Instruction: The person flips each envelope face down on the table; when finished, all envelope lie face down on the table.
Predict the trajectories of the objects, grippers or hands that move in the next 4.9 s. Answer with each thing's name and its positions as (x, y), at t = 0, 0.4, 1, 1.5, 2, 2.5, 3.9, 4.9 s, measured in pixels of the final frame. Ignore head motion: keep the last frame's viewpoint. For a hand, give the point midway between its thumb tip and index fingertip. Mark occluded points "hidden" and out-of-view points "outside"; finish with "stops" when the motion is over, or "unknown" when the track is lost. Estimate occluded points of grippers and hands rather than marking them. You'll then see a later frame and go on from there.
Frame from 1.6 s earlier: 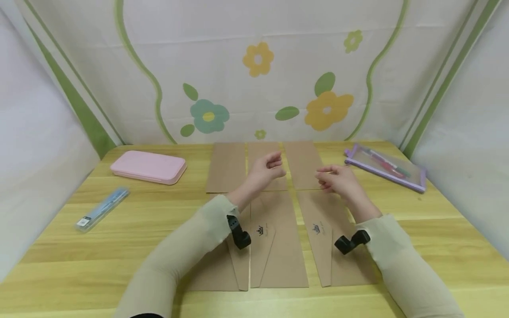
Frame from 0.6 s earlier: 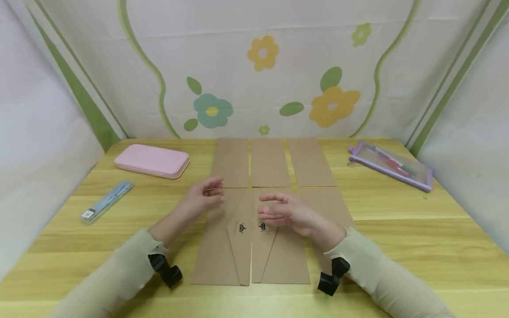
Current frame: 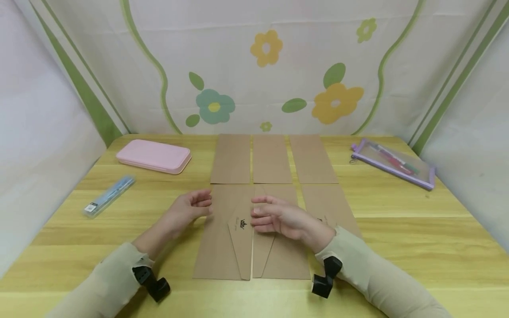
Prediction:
brown paper envelope: (227, 228) (225, 227) (224, 225) (221, 226) (217, 226) (213, 221) (232, 227) (239, 231)
left hand: (210, 201) (208, 203) (205, 200) (201, 199) (195, 199) (197, 190) (233, 183) (243, 190)
right hand: (253, 208) (250, 211) (247, 212) (243, 212) (237, 215) (230, 213) (236, 209) (250, 208)

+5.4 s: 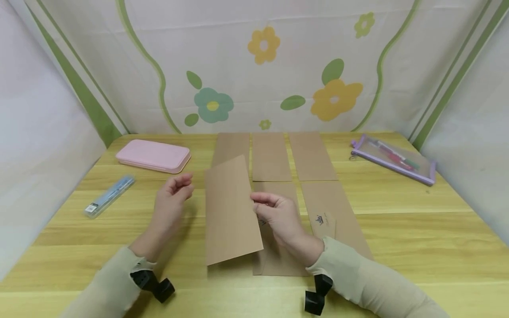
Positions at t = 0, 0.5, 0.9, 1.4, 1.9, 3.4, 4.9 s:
brown paper envelope: (231, 210) (227, 210) (226, 212) (220, 220) (220, 224) stops
left hand: (192, 183) (200, 195) (203, 199) (200, 204) (201, 211) (249, 203) (257, 208)
right hand: (252, 204) (250, 205) (247, 208) (244, 216) (242, 220) (276, 211) (300, 213)

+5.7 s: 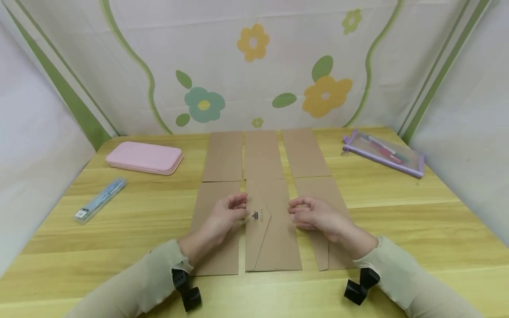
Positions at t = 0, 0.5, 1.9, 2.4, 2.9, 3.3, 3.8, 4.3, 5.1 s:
brown paper envelope: (270, 222) (268, 220) (259, 214) (264, 215) (266, 216) (268, 217) (274, 216) (275, 202) (267, 189)
left hand: (248, 205) (245, 203) (251, 183) (260, 181) (263, 181) (263, 181) (267, 185) (255, 186) (239, 179)
right hand: (290, 213) (288, 212) (260, 214) (268, 211) (265, 209) (266, 211) (280, 212) (298, 198) (295, 194)

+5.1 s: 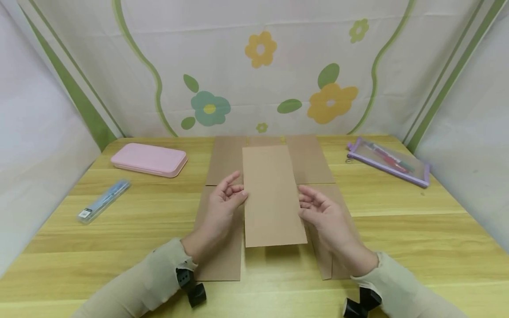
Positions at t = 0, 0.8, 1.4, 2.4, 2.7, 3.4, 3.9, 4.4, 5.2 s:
brown paper envelope: (271, 194) (274, 223) (274, 228) stops
left hand: (243, 183) (250, 208) (250, 215) (259, 210) (273, 209) (303, 209) (314, 214) (317, 219) (310, 210)
right hand: (299, 201) (295, 213) (293, 220) (299, 214) (309, 207) (345, 205) (354, 212) (351, 214) (348, 216)

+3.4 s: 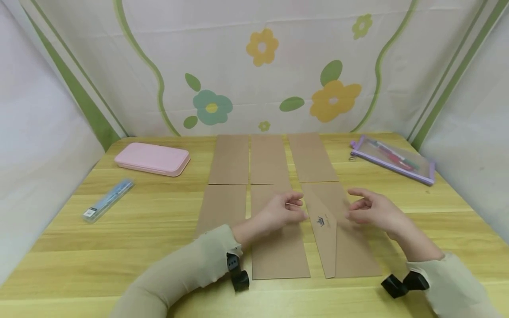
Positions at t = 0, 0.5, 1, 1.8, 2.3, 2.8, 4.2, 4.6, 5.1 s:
brown paper envelope: (336, 225) (336, 225) (336, 226) (332, 226) (326, 222) (318, 219) (318, 217) (321, 217) (323, 218)
left hand: (306, 207) (317, 212) (320, 218) (313, 209) (307, 203) (306, 196) (319, 185) (324, 185) (326, 185)
right hand: (349, 203) (358, 211) (354, 212) (351, 214) (340, 213) (327, 211) (321, 211) (332, 208) (329, 215)

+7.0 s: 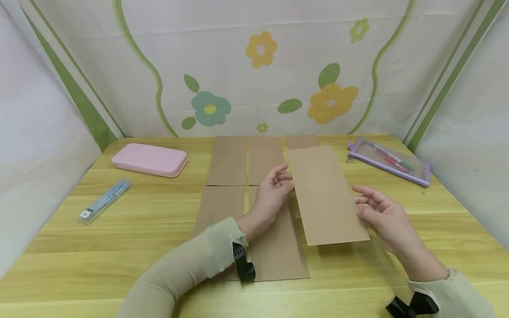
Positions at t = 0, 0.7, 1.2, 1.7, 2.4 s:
brown paper envelope: (324, 193) (330, 216) (332, 227) stops
left hand: (292, 175) (299, 190) (305, 200) (305, 204) (305, 205)
right hand: (356, 200) (352, 207) (351, 221) stops

